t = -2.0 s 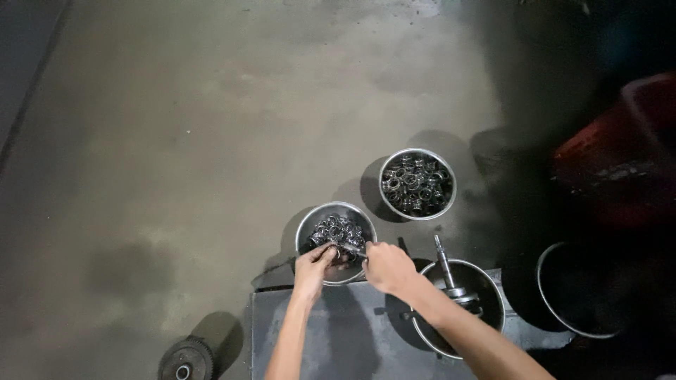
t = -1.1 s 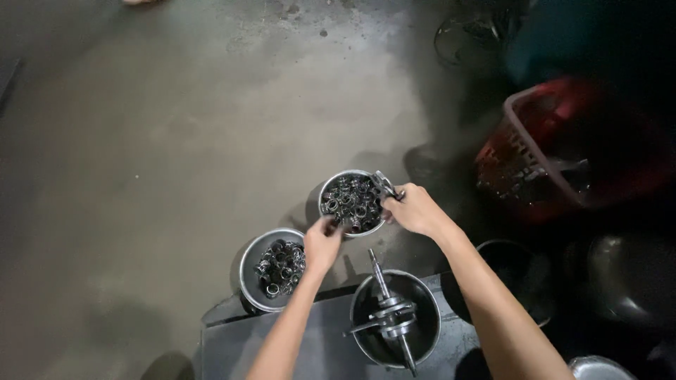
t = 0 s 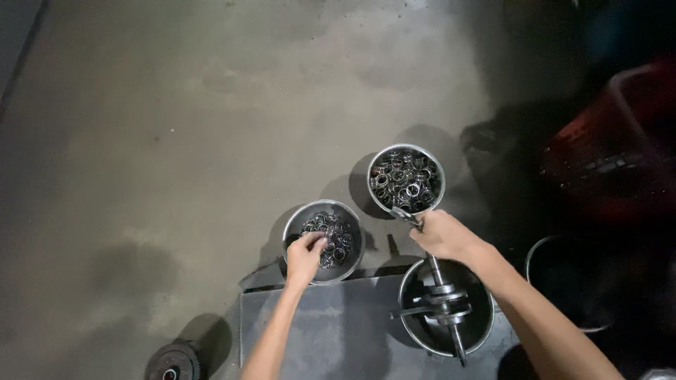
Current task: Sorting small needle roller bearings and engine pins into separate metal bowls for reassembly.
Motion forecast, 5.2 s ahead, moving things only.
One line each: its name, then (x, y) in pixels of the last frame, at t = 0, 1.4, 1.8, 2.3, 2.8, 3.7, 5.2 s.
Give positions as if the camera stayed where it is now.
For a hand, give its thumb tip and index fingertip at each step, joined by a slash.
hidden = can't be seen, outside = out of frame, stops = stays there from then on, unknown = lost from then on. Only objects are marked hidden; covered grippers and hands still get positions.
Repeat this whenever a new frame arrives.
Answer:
metal pliers: (407, 217) (444, 205) (445, 206) (405, 214) (361, 238) (336, 249) (338, 247)
small needle roller bearing: (320, 240) (347, 229) hidden hidden hidden hidden hidden
small needle roller bearing: hidden hidden hidden hidden (304, 239) (319, 248) (322, 243)
left hand: (327, 243)/(328, 239) (360, 234)/(352, 226) (332, 191)/(325, 191) (313, 235)/(317, 230) (312, 244)/(305, 231) (316, 242)/(319, 242) (324, 240)/(327, 242)
right hand: (410, 236)/(418, 243) (445, 223)/(449, 235) (445, 223)/(450, 233) (405, 232)/(415, 242) (366, 252)/(375, 256) (344, 256)/(354, 263) (355, 257)/(355, 248)

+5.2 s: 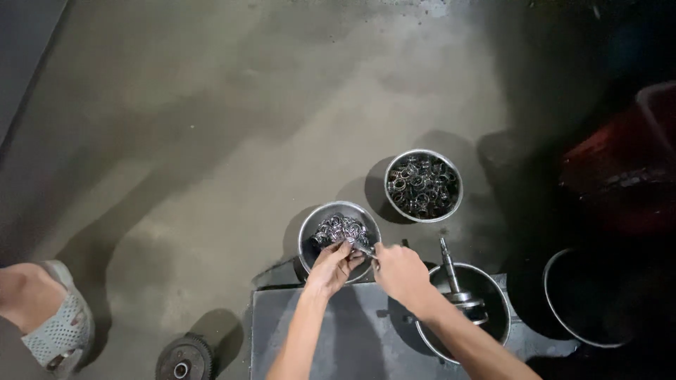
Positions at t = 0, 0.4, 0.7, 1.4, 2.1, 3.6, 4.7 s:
right hand: (382, 261)/(382, 251) (379, 269)/(379, 263) (380, 273)/(376, 264) (377, 268)/(380, 266) (377, 263)/(385, 274) (384, 272)/(383, 265) (377, 267)/(376, 258)

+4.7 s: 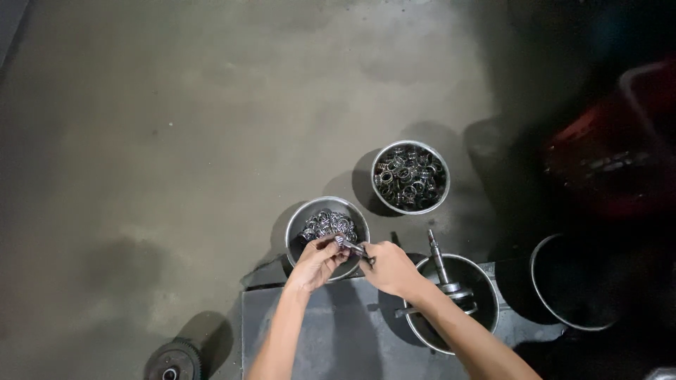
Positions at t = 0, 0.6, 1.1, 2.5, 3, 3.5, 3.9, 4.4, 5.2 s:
metal pliers: (357, 249) (356, 250) (356, 250) (358, 253) (357, 252) (356, 253) (358, 252) (359, 255) (392, 200)
right hand: (365, 260)/(364, 251) (372, 261)/(370, 254) (368, 261)/(372, 257) (372, 265)/(373, 262) (370, 262)/(372, 257) (366, 263)/(368, 255) (376, 261)/(374, 259) (364, 266)/(379, 271) (403, 216)/(406, 208)

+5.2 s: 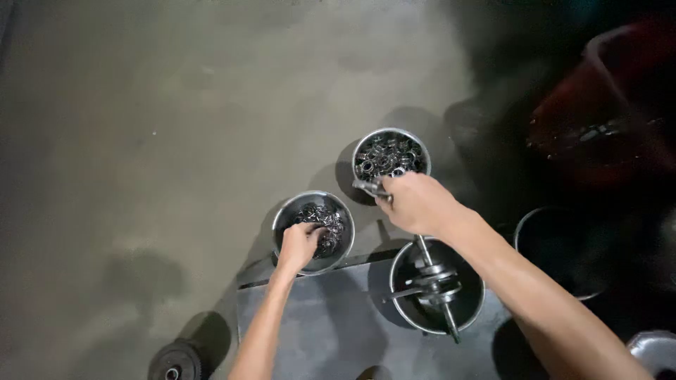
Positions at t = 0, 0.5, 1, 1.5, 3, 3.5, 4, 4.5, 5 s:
metal pliers: (372, 189) (422, 162) (460, 145) (462, 151) (351, 231) (344, 233) (343, 235) stops
small needle roller bearing: (318, 229) (313, 240) (358, 226) (384, 169) hidden hidden hidden hidden hidden
left hand: (323, 231)/(324, 229) (313, 234)/(320, 236) (370, 234)/(362, 230) (396, 182)/(392, 171) (319, 226)/(317, 223) (326, 241)/(318, 219) (315, 233)/(322, 228) (317, 232)/(323, 230) (322, 231)/(326, 230)
right hand: (383, 204)/(387, 196) (423, 178)/(429, 187) (453, 165)/(455, 168) (456, 166)/(455, 177) (358, 240)/(365, 243) (349, 243)/(353, 240) (346, 242)/(356, 249) (347, 243)/(358, 247) (361, 249)/(358, 239)

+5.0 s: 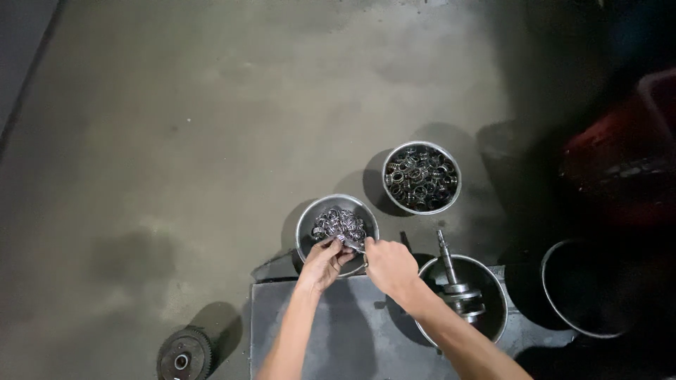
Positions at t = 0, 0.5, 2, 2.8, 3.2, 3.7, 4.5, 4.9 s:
metal pliers: (356, 246) (360, 246) (366, 253) stops
right hand: (377, 262)/(375, 252) (377, 257)/(379, 256) (371, 265)/(375, 263) (367, 270)/(378, 273) (369, 262)/(381, 269) (371, 262)/(379, 268) stops

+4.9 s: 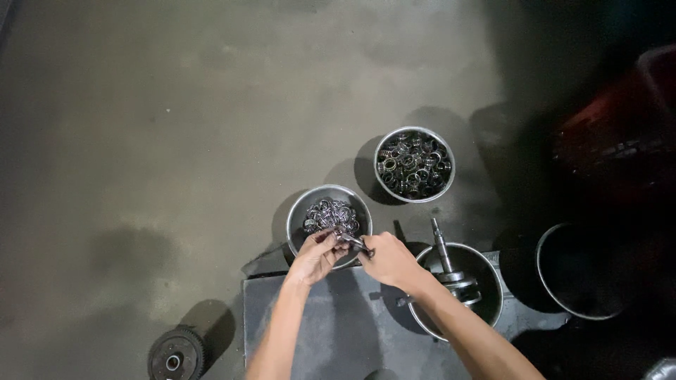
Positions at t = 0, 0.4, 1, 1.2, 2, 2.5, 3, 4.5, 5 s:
metal pliers: (358, 244) (367, 228) (418, 188) (431, 186) (460, 177) (412, 195) (367, 226) (356, 237) (360, 238)
small needle roller bearing: hidden hidden hidden hidden hidden hidden (325, 223) (338, 230) (339, 229)
left hand: (337, 236)/(341, 231) (334, 227)/(337, 224) (334, 225)/(335, 224) (338, 226)/(335, 218) (325, 193)/(320, 189) (325, 236)/(331, 220) (335, 235)/(322, 213) (336, 231)/(339, 227) (338, 230)/(341, 227)
right hand: (359, 255)/(368, 256) (378, 243)/(379, 229) (424, 204)/(433, 206) (434, 199)/(441, 204) (457, 195)/(455, 202) (413, 213)/(420, 217) (369, 241)/(377, 245) (366, 248)/(366, 239) (366, 249)/(368, 248)

